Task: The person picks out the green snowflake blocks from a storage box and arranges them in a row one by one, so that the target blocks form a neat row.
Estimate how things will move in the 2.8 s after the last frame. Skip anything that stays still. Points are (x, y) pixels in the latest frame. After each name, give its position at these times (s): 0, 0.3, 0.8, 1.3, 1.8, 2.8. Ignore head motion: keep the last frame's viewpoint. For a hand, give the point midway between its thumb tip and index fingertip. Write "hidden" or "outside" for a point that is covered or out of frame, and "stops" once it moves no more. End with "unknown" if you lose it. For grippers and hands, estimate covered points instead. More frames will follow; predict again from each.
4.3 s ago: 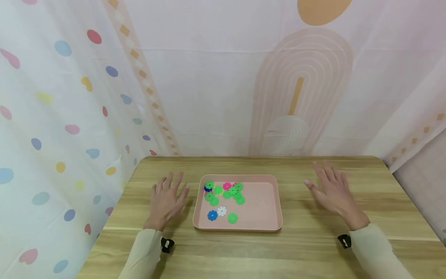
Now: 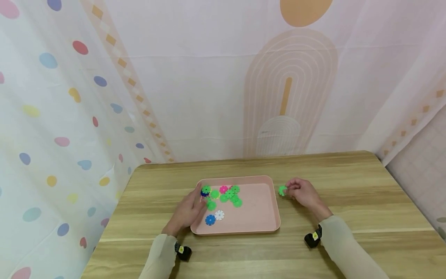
right hand: (274, 189) (273, 192) (273, 193) (271, 191) (267, 183) (226, 201)

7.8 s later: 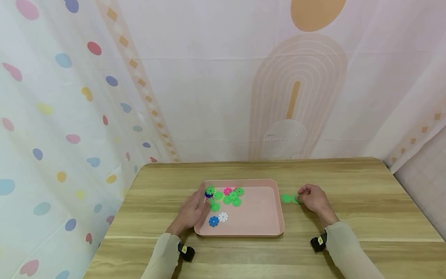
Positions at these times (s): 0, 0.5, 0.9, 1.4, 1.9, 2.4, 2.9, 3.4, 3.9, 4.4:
right hand: (286, 196) (281, 191) (259, 188) (232, 198) (227, 202) (226, 202) (226, 203) (227, 204) (228, 203) (236, 196)

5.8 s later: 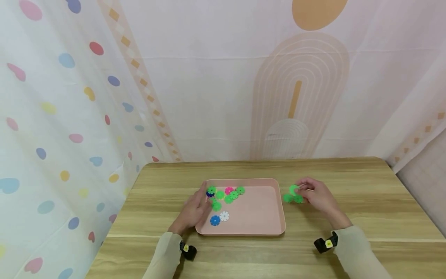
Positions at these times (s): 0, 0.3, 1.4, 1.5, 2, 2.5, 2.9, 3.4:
green snowflake block: (294, 190) (306, 193) (309, 198) (309, 198) (308, 199) (308, 199) (308, 200) hidden
right hand: (283, 187) (294, 189) (299, 196) (299, 196) (299, 197) (299, 197) (298, 195) (271, 186)

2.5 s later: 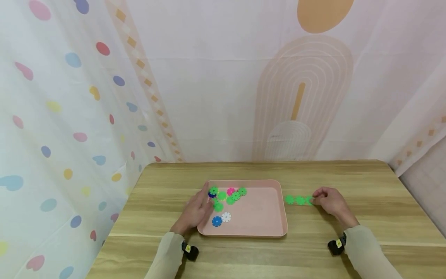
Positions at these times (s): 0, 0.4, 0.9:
right hand: (301, 198) (300, 197) (273, 188)

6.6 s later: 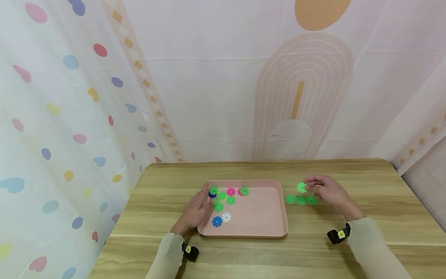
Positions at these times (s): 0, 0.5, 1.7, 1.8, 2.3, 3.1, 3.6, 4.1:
green snowflake block: (302, 188) (324, 198) (322, 202) stops
right hand: (294, 184) (313, 193) (313, 199) (313, 199) (312, 197) (275, 179) (248, 179) (237, 188)

